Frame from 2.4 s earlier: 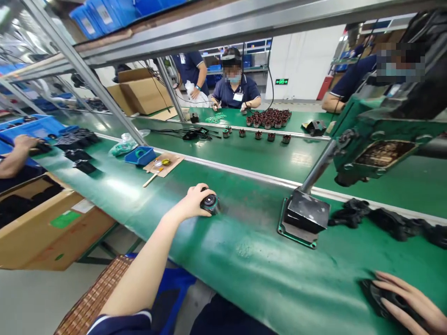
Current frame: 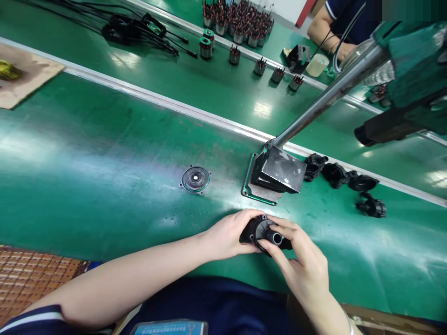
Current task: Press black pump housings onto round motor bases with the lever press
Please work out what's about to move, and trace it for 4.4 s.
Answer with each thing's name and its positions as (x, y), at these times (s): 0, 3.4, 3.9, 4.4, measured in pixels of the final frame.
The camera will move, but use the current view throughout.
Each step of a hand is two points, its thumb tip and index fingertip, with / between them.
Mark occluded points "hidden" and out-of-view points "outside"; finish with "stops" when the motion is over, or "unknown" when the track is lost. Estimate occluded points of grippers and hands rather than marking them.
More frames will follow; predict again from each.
round motor base: (249, 233) (348, 197) (344, 242) (342, 263)
black pump housing: (268, 234) (370, 178) (375, 239) (377, 275)
left hand: (263, 251)/(267, 214) (318, 202)/(326, 152) unknown

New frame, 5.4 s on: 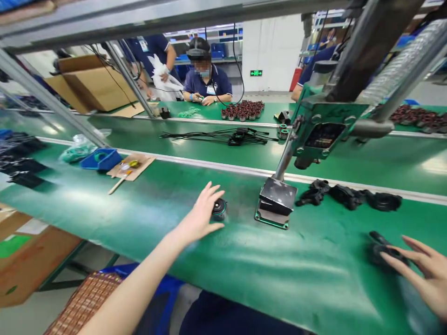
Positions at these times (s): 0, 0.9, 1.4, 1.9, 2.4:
round motor base: (219, 209) (281, 245) (270, 244) stops
black pump housing: (386, 253) (319, 259) (283, 241) stops
left hand: (226, 223)/(228, 195) (284, 265)/(279, 228) (283, 263)/(281, 229) stops
right hand: (381, 267)/(383, 259) (317, 266)/(324, 261) (279, 245)/(285, 237) (280, 248)/(288, 239) (280, 249)/(287, 239)

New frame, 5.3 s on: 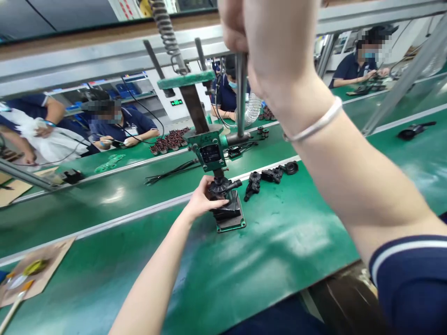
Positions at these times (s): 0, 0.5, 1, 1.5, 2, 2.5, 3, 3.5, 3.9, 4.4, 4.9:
round motor base: (218, 196) (216, 194) (280, 233) (339, 185) (390, 156) stops
black pump housing: (222, 186) (218, 185) (286, 227) (347, 176) (401, 148) stops
black pump housing: hidden hidden hidden hidden hidden hidden hidden hidden hidden (365, 272) outside
left hand: (228, 199)/(215, 182) (226, 206)/(214, 186) (283, 253)/(277, 223) (296, 243)/(285, 214) (227, 213)/(234, 188) (240, 211)/(240, 184) (341, 293)/(356, 260) (365, 289)/(377, 271) (363, 276)/(381, 259) (345, 255)/(362, 246) (348, 250)/(352, 232)

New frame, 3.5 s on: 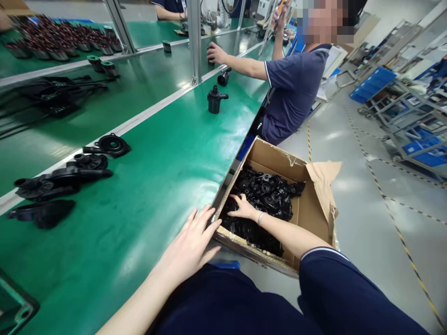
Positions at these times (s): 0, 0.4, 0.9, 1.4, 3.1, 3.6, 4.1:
black pump housing: hidden hidden (232, 207) (267, 188) hidden hidden hidden
left hand: (217, 245)/(220, 222) (211, 239)/(217, 214) (194, 231)/(204, 212) (191, 230)/(189, 208) unknown
right hand: (229, 211)/(232, 197) (228, 210)/(232, 201) (228, 209)/(233, 205) (252, 195)/(262, 184) unknown

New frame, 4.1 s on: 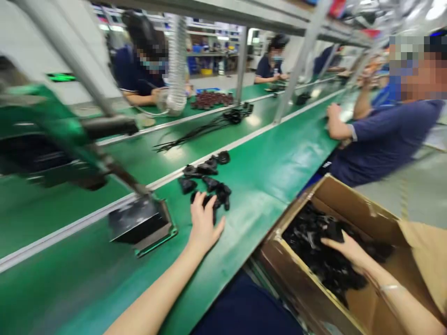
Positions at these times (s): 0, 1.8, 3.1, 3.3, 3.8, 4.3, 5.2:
red utility knife: hidden hidden hidden hidden (215, 246) outside outside
cardboard box of pump housings: (342, 256) (342, 256) (342, 256) (342, 256) (342, 256) (342, 256) (335, 244)

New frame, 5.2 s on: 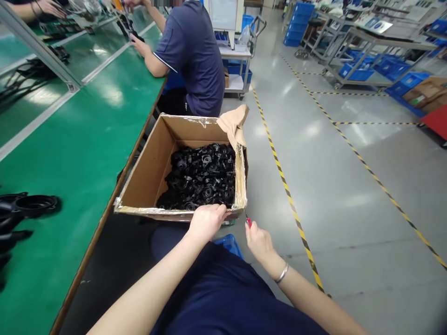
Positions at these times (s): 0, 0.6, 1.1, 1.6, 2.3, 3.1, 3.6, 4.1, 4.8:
red utility knife: (249, 221) (248, 220) (250, 218) (253, 222) (247, 217) (245, 210) (255, 216) (238, 203) (248, 204)
cardboard box of pump housings: (187, 169) (186, 171) (185, 171) (185, 168) (186, 169) (186, 171) (184, 172) (185, 172) (183, 178)
left hand: (228, 212)/(220, 217) (229, 214)/(221, 217) (229, 213)/(222, 215) (231, 212)/(222, 213) (232, 208)/(223, 210) (231, 203)/(224, 205) (229, 214)/(223, 215) (230, 215)/(224, 214) (224, 227)/(225, 229)
right hand: (245, 224)/(249, 230) (245, 225)/(251, 231) (245, 222)/(252, 228) (240, 237)/(247, 235) (236, 226)/(246, 225) (233, 221)/(243, 222) (253, 223)/(268, 224) (242, 202)/(249, 205) (259, 200)/(268, 203)

